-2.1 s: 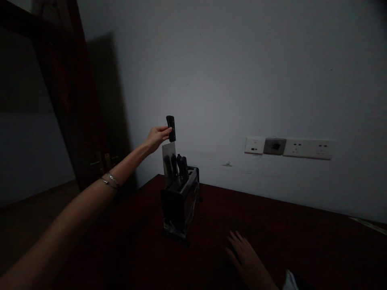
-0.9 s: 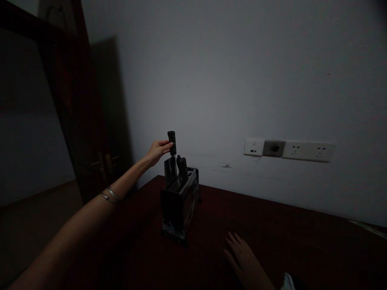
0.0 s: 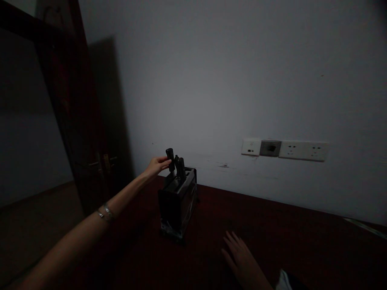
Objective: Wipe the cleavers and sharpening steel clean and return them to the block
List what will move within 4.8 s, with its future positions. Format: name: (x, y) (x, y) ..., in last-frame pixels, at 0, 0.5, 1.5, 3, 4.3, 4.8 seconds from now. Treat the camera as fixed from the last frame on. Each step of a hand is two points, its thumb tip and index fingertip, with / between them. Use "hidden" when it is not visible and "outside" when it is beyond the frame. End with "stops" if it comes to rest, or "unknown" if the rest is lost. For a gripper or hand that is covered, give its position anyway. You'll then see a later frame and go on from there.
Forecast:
left hand: (173, 161)/(174, 159) (174, 169)/(176, 167) (171, 172)/(176, 164) (161, 200)/(163, 200) stops
right hand: (224, 255)/(222, 240) (223, 254)/(222, 239) (224, 256)/(221, 242) (189, 173)/(191, 165) (179, 174)/(181, 170) (178, 168)/(180, 164)

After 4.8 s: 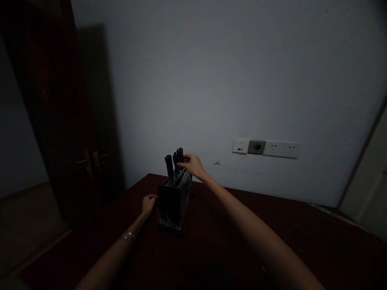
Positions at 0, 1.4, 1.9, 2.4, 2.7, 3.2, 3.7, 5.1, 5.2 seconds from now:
black-handled cleaver: (181, 164) (185, 137) (228, 148) (257, 175) (265, 194) (261, 214) (258, 214) (245, 210) (244, 211)
black and grey cloth: outside outside outside outside outside outside hidden (283, 269) (280, 264)
left hand: (156, 198)/(158, 198) (155, 199)/(157, 198) (126, 190)/(128, 187) (157, 172)/(159, 171) (230, 213)/(236, 213) (244, 211)/(254, 232) (259, 215)/(262, 231) (237, 217)/(239, 231) (236, 219)/(238, 233)
right hand: (178, 165)/(179, 161) (183, 118)/(186, 116) (223, 128)/(224, 125) (252, 174)/(249, 165) (268, 203)/(259, 192) (270, 243)/(254, 233) (262, 252)/(249, 245) outside/(280, 269) (293, 286)/(280, 270)

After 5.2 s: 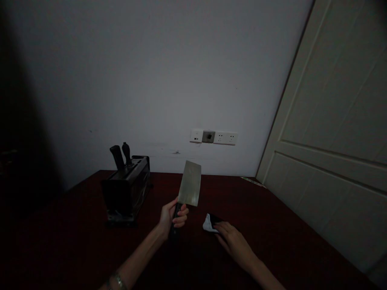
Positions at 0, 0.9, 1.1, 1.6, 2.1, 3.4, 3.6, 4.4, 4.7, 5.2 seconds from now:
black-handled cleaver: (187, 191) (189, 195) (190, 199) (191, 199) (192, 186) (189, 199) (190, 200) (193, 185) (192, 202) (193, 202)
black and grey cloth: (212, 224) (211, 167) (196, 169) (196, 190) (191, 199) (192, 182) (197, 168) (189, 199) (199, 168) (201, 169)
left hand: (181, 199)/(181, 210) (182, 203)/(181, 218) (182, 204)/(182, 219) (183, 206)/(182, 220) (180, 205)/(181, 219) (181, 205)/(181, 220) (182, 205)/(181, 221) (179, 206)/(180, 220) (183, 206)/(183, 223) (183, 206)/(183, 224)
right hand: (218, 235)/(212, 228) (213, 161)/(212, 160) (198, 172)/(193, 165) (194, 200)/(186, 189) (190, 210)/(180, 200) (195, 188)/(183, 180) (195, 179)/(185, 171) (182, 213)/(176, 200) (191, 176)/(187, 168) (194, 179)/(189, 170)

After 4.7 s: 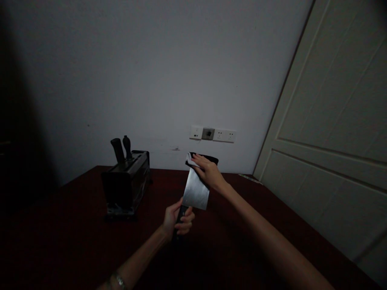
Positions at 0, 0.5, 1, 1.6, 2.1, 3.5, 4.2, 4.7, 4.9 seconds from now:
black-handled cleaver: (193, 194) (194, 194) (192, 189) (191, 188) (190, 189) (188, 187) (192, 195) (195, 196) (197, 198)
black and grey cloth: (200, 161) (202, 162) (203, 161) (202, 165) (198, 168) (203, 180) (199, 180) (197, 175) (203, 163)
left hand: (184, 198)/(185, 215) (185, 198)/(185, 215) (182, 195)/(182, 211) (182, 195)/(181, 211) (182, 195)/(181, 211) (181, 196)/(179, 210) (185, 198)/(184, 215) (188, 201)/(187, 218) (188, 200)/(188, 218)
right hand: (193, 169)/(188, 161) (196, 172)/(190, 164) (199, 169)/(193, 161) (197, 175)/(189, 167) (194, 178)/(186, 171) (207, 193)/(196, 190) (200, 187)/(190, 180) (196, 183)/(186, 176) (198, 173)/(190, 166)

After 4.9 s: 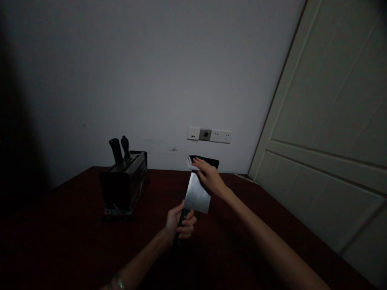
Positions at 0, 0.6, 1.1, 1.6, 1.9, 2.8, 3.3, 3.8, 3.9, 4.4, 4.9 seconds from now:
black-handled cleaver: (195, 197) (191, 193) (192, 193) (194, 195) (192, 183) (195, 196) (191, 184) (185, 184) (184, 184) (190, 185) (189, 184)
black and grey cloth: (201, 164) (200, 180) (206, 171) (207, 167) (194, 203) (205, 166) (203, 210) (209, 199) (204, 204) (202, 213) (211, 217)
left hand: (187, 200)/(187, 218) (184, 198)/(183, 215) (184, 198)/(184, 215) (185, 200)/(185, 217) (182, 200)/(183, 214) (186, 199)/(185, 216) (181, 196)/(182, 212) (177, 190)/(180, 205) (177, 190)/(180, 205) (183, 193)/(186, 208) (190, 189)/(193, 200)
right hand: (197, 173)/(189, 167) (197, 187)/(188, 180) (202, 178)/(194, 171) (204, 172)/(197, 165) (192, 207)/(181, 201) (202, 171)/(194, 165) (201, 211)/(190, 204) (211, 201)/(205, 193) (208, 208)/(200, 200) (196, 210)/(196, 201) (206, 193)/(195, 200)

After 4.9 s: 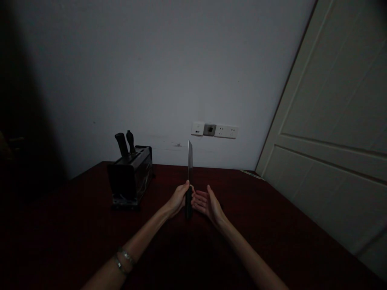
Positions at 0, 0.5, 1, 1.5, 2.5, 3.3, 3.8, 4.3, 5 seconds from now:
black-handled cleaver: (190, 176) (189, 177) (192, 177) (192, 177) (199, 176) (214, 176) (208, 179) (206, 173) (208, 185)
black and grey cloth: (207, 203) (216, 206) (216, 206) (216, 206) (216, 206) (195, 173) (188, 160) (212, 175) (213, 159)
left hand: (191, 181)/(194, 192) (193, 181)/(195, 190) (195, 183)/(198, 190) (197, 184)/(198, 192) (191, 183)/(203, 196) unknown
right hand: (208, 186)/(197, 192) (203, 184)/(191, 192) (200, 184)/(186, 192) (198, 182)/(188, 196) (210, 182)/(205, 203) (222, 184)/(222, 202) (218, 187)/(218, 205) (214, 191)/(214, 209) (214, 192)/(214, 211)

